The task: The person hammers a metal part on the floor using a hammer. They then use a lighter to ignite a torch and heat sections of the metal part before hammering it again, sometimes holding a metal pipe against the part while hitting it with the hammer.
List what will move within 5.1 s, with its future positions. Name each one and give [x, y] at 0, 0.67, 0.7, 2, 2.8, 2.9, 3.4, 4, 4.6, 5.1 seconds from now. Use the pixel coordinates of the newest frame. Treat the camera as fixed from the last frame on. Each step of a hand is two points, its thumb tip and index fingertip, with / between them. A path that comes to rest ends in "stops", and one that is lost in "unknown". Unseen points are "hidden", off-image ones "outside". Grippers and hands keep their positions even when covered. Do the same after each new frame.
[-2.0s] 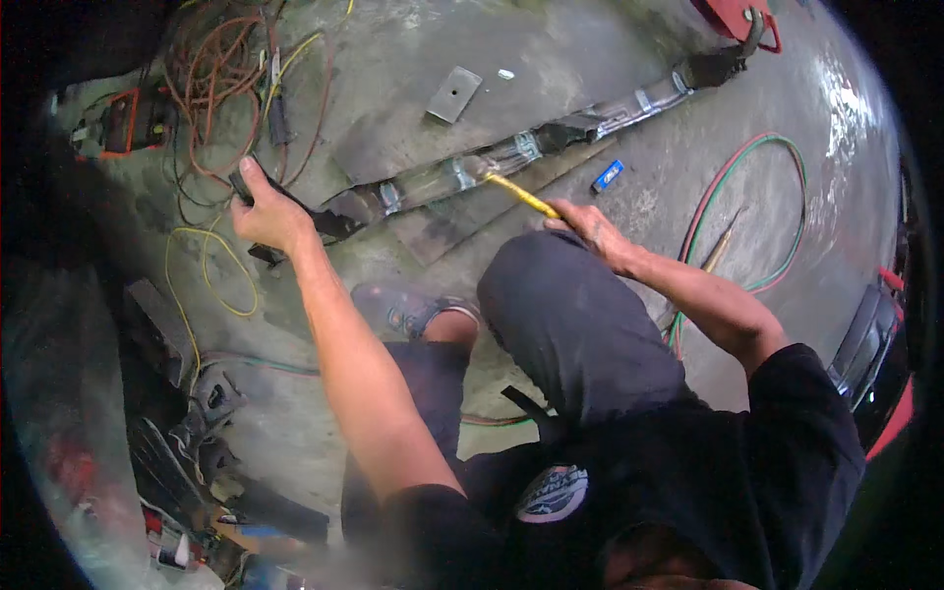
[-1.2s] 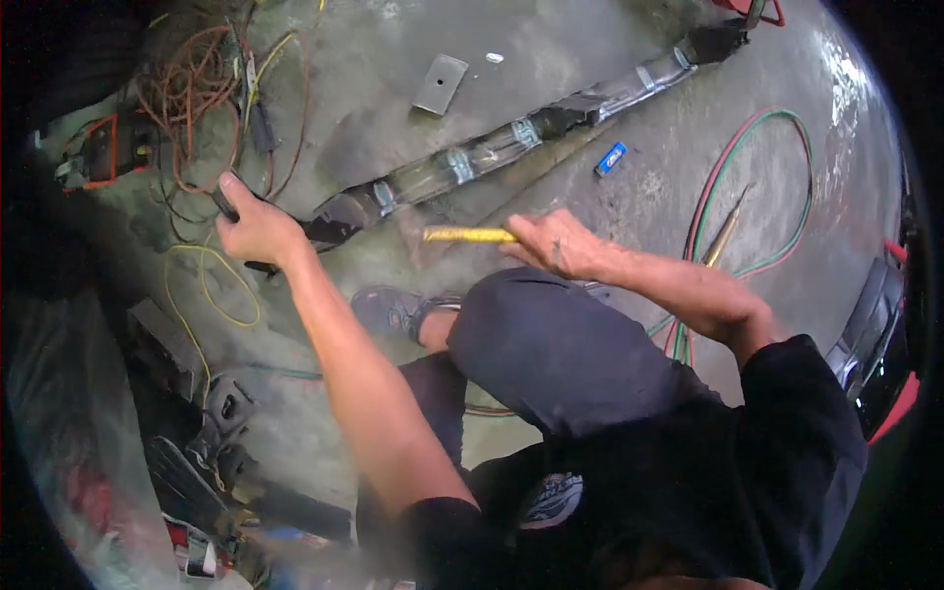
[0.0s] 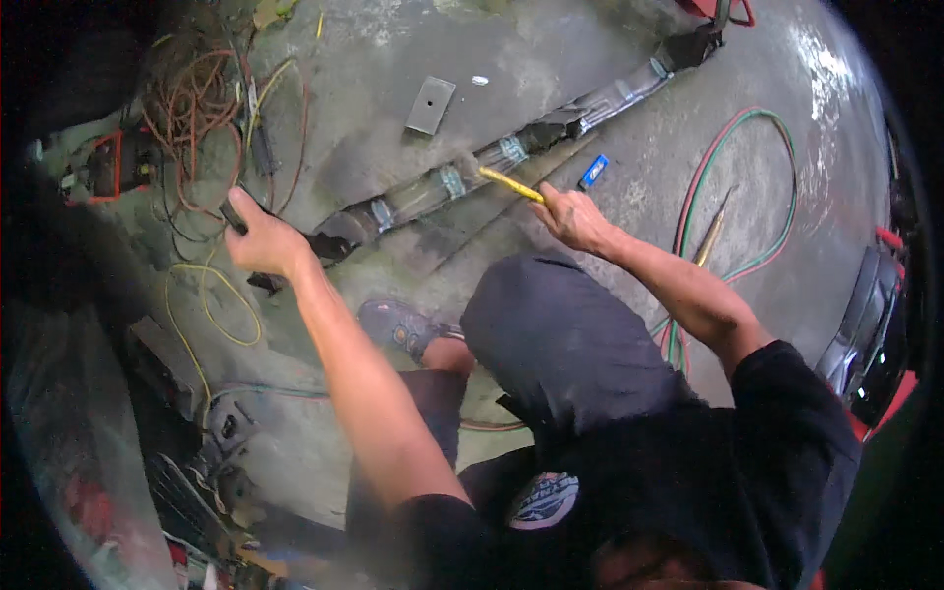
yellow-handled hammer: [524, 190] [522, 197] [524, 204] [529, 202] [530, 165] [508, 160] [443, 118] [465, 180] [529, 185] [540, 157]
long black metal bumper beam: [516, 147] [509, 143] [509, 146] [508, 146] [514, 141] [510, 141] [478, 163] [510, 144] stops
left hand: [232, 189]/[244, 213] [227, 191]/[236, 215] [228, 190]/[237, 214] [225, 191]/[235, 213] [230, 190]/[240, 213] [230, 192]/[239, 214] [228, 190]/[241, 210] [230, 187]/[237, 208] [231, 186]/[239, 208] [254, 163]/[223, 174]
right hand: [532, 210]/[543, 197] [539, 216]/[551, 211] [541, 214]/[552, 208] [545, 215]/[556, 201] [548, 189]/[555, 181] [533, 182]/[529, 165] [500, 157]/[463, 124] [524, 200]/[480, 170] [560, 215]/[539, 175] [571, 175]/[554, 150]

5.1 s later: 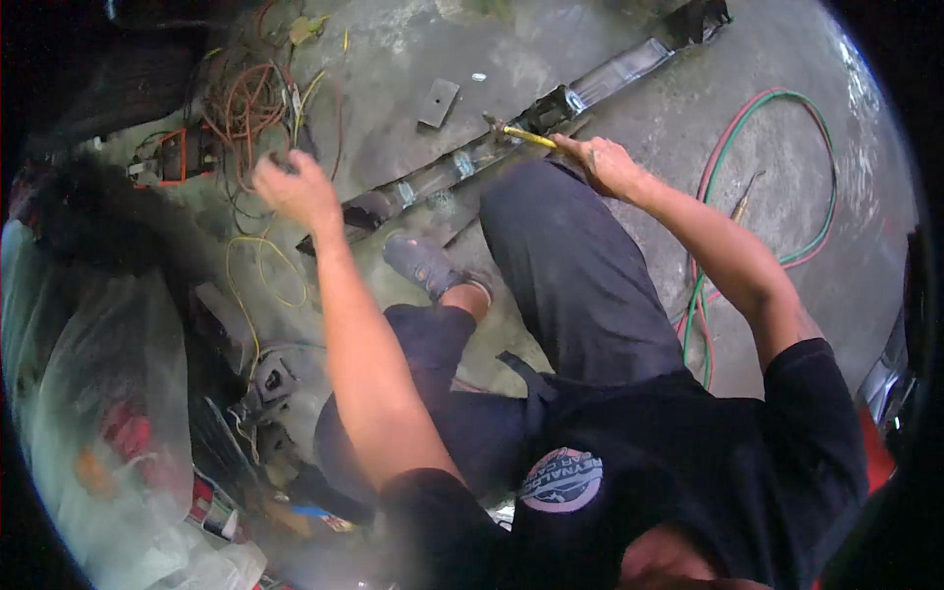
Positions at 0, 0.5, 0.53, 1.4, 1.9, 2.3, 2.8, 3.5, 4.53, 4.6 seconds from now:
yellow-handled hammer: [541, 142] [546, 147] [544, 147] [507, 176] [524, 161] [502, 170] [533, 150] [663, 98] [553, 128] [565, 127]
long black metal bumper beam: [513, 136] [515, 130] [512, 128] [523, 122] [521, 117] [520, 115] [527, 114] [514, 109] stops
left hand: [293, 154]/[271, 162] [332, 214]/[326, 203] [329, 213]/[325, 207] [338, 205]/[338, 209] [345, 198]/[345, 203] [344, 196]/[343, 200] [348, 192]/[347, 196] [336, 190]/[336, 194] stops
right hand: [571, 157]/[555, 135] [575, 171]/[561, 143] [574, 172]/[559, 143] [542, 198]/[505, 163] [558, 177]/[535, 145] [534, 189]/[505, 157] [557, 181]/[540, 147] [586, 139]/[586, 98] [568, 165]/[574, 147] [569, 164]/[575, 145]

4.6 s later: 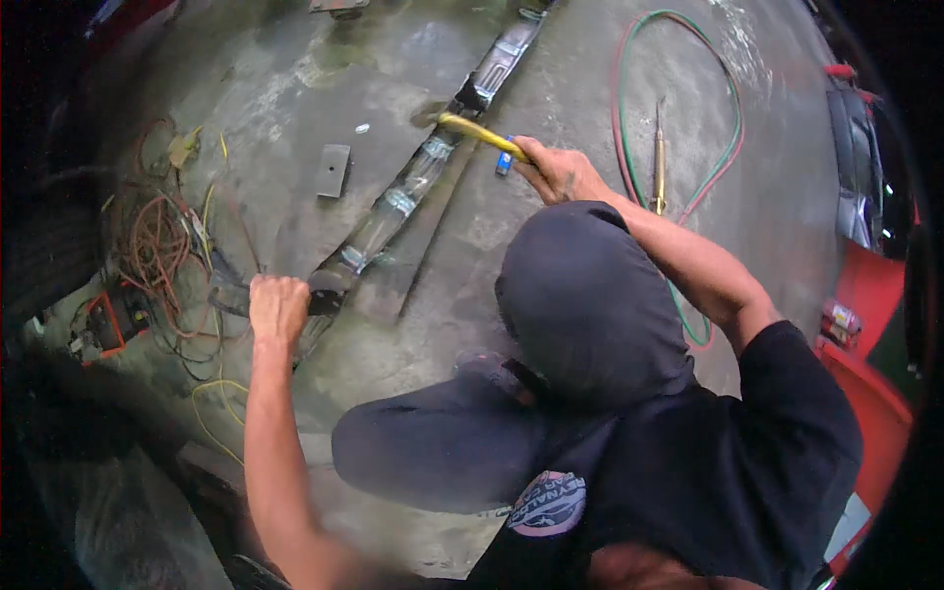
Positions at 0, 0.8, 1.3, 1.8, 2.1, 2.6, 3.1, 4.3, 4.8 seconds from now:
yellow-handled hammer: [497, 140] [588, 186] [641, 125] [566, 152] [538, 170] [470, 115] [474, 84] [493, 109] [526, 131]
long black metal bumper beam: [440, 147] [402, 186] [393, 205] [385, 230] [393, 239] [398, 237] stops
left hand: [294, 292]/[294, 298] [267, 332]/[267, 335] [361, 250]/[331, 222] [398, 246]/[368, 221] [400, 254]/[366, 236] [411, 252]/[378, 233] stops
right hand: [516, 174]/[514, 154] [595, 214]/[598, 209] [676, 148]/[673, 137] [572, 169]/[575, 165] [543, 196]/[548, 175] [508, 150]/[483, 109] [504, 120]/[482, 83] [527, 147]/[504, 109] [544, 159]/[540, 126]

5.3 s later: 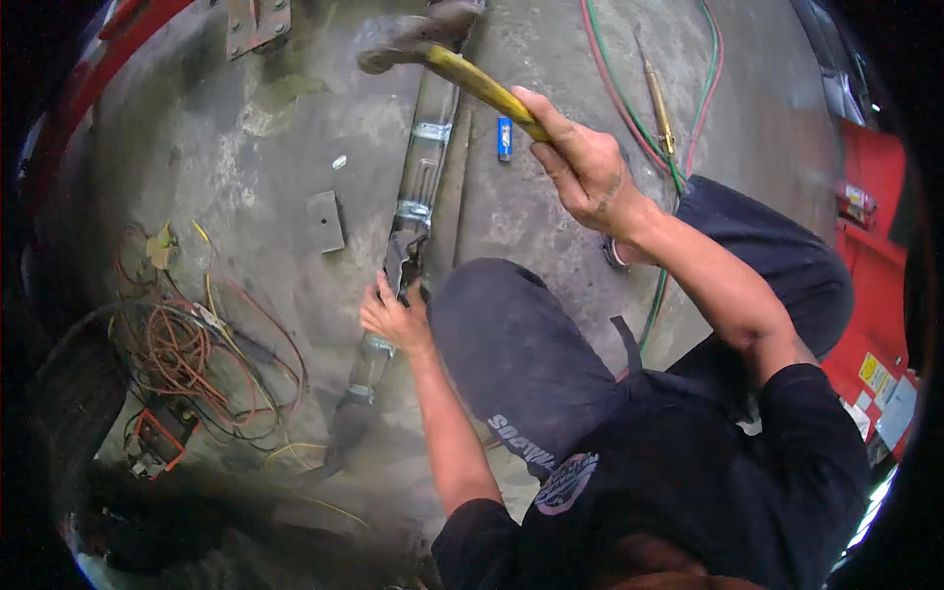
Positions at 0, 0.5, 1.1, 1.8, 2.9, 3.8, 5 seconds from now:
yellow-handled hammer: [504, 102] [504, 118] [467, 149] [490, 206] [497, 185] [482, 185] [548, 151]
left hand: [417, 279]/[378, 272] [420, 278]/[382, 271] [414, 275]/[374, 269] [417, 262]/[377, 259] [420, 261]/[378, 256] [416, 266]/[374, 260] [394, 318]/[358, 324]
right hand: [534, 153]/[515, 97] [543, 145]/[528, 94] [518, 184]/[487, 137] [528, 219]/[506, 191] [528, 197]/[526, 175] [504, 206]/[516, 193] [451, 214]/[412, 192]

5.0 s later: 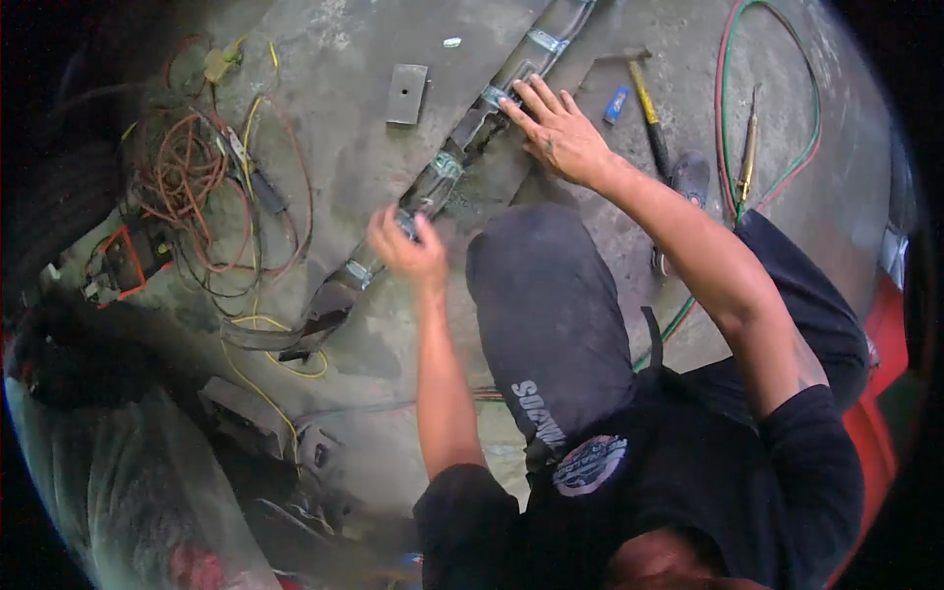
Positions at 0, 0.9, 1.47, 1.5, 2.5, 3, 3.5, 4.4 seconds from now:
left hand: [428, 213]/[389, 202] [426, 226]/[407, 199] [561, 464]/[535, 435] [552, 466]/[528, 438] unknown
right hand: [530, 137]/[504, 99] [732, 70]/[723, 52] [741, 370]/[731, 352] [750, 366]/[738, 347] unknown

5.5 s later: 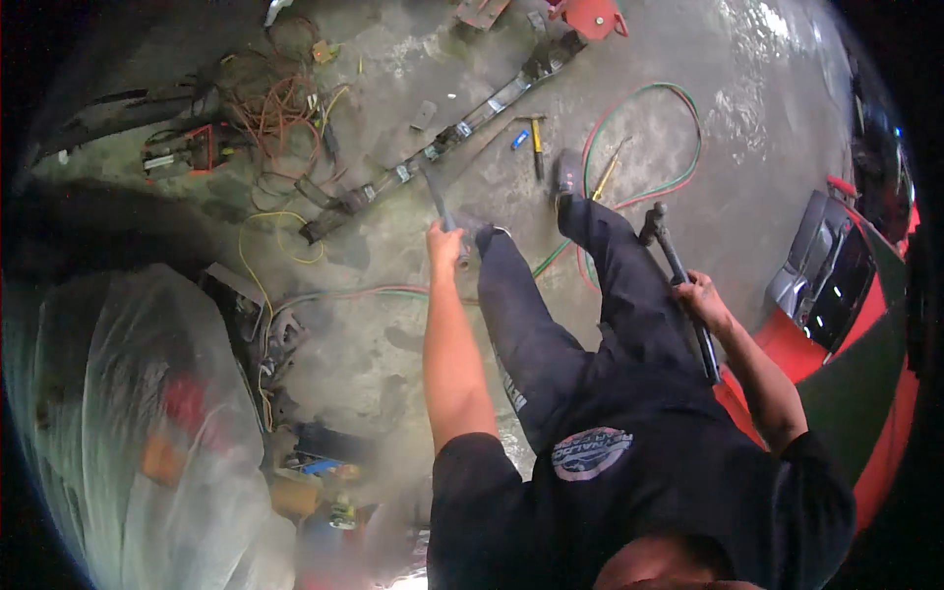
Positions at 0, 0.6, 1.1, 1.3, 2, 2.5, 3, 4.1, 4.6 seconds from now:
large dark ball-peen hammer: [684, 288] [601, 244] [571, 199] [565, 201] [555, 240] [521, 175] [522, 137] [574, 205] [572, 233]
gray metal pipe with flattened end: [444, 214] [415, 219] [367, 216] [364, 220] [373, 183] [401, 156] [436, 139] [440, 212] [368, 231]
left hand: [460, 231]/[447, 216] [420, 246]/[422, 230] [376, 210]/[369, 210] [370, 199]/[365, 206] [389, 171]/[387, 168] [415, 144]/[415, 140] [445, 135]/[446, 133] [463, 203]/[445, 199] [376, 202]/[374, 206]
right hand: [680, 290]/[676, 287] [604, 261]/[602, 257] [573, 212]/[573, 204] [570, 216]/[568, 208] [562, 263]/[558, 255] [534, 225]/[533, 192] [541, 190]/[541, 176] [589, 239]/[587, 231] [581, 260]/[579, 253]

